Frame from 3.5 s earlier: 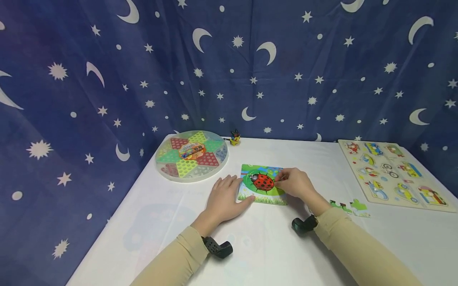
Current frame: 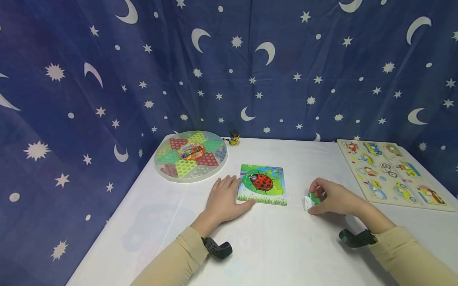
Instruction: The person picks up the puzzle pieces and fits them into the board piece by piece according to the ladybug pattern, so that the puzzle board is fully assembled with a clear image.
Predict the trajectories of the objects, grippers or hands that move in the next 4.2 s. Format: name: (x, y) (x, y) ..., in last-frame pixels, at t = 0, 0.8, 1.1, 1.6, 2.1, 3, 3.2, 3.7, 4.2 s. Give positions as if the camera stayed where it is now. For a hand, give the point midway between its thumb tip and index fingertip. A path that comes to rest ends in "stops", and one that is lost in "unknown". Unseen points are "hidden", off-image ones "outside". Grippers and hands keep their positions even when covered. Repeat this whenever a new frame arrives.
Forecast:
white and green corner puzzle piece: (311, 202) (298, 196) (293, 195) (285, 192) (278, 191) (273, 193) (272, 192) (268, 192) (263, 190)
right hand: (309, 203) (295, 197) (290, 194) (283, 191) (276, 193) (271, 197) (272, 197) (268, 196) (264, 196)

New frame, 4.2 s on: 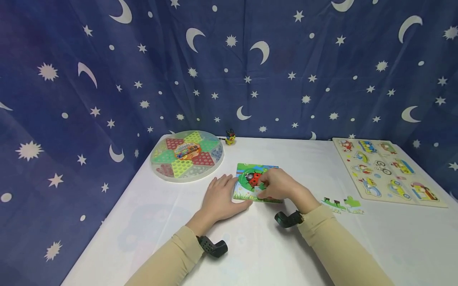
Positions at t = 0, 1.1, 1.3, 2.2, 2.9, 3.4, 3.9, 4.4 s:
white and green corner puzzle piece: (259, 189) (250, 189) (247, 189) (242, 190) stops
right hand: (260, 195) (249, 194) (247, 194) (241, 194) (242, 193) (244, 189) stops

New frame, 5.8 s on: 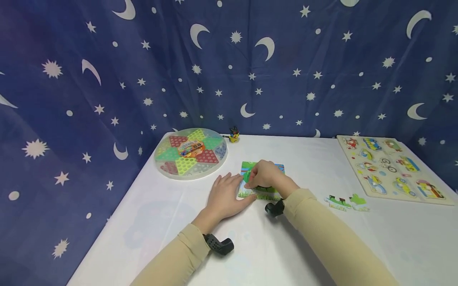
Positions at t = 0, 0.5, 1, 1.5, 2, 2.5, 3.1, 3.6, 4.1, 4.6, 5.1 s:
green puzzle piece with black ladybug legs: (338, 203) (338, 203) (338, 203) (338, 203) (338, 203) (338, 203) (336, 200) (333, 200) (330, 200) (320, 196) (312, 192)
right hand: (249, 186) (253, 185) (271, 184) (295, 184) (312, 184) (325, 192) (331, 203) (328, 203) (325, 201) (315, 198) (307, 192)

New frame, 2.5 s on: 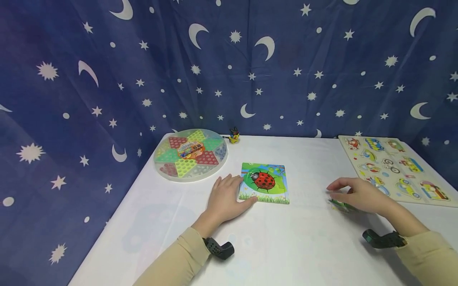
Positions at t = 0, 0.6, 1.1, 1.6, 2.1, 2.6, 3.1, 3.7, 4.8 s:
green puzzle piece with black ladybug legs: (340, 204) (338, 202) (335, 202) (332, 202) (322, 198) (314, 194) (309, 193) (299, 192) (282, 192)
right hand: (327, 194) (332, 205) (330, 205) (327, 203) (317, 200) (309, 194) (305, 189) (295, 189) (284, 192)

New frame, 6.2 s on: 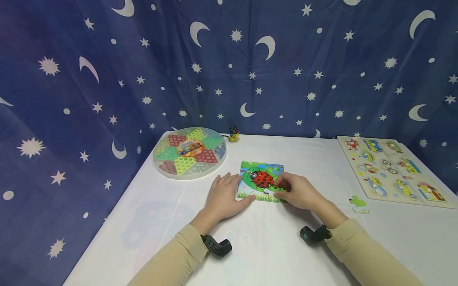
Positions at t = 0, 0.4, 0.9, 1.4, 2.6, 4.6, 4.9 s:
green puzzle piece with black ladybug legs: (273, 191) (272, 191) (269, 191) (264, 191) (260, 192) stops
right hand: (274, 190) (273, 191) (270, 191) (264, 190) (258, 191) (294, 186) (304, 188)

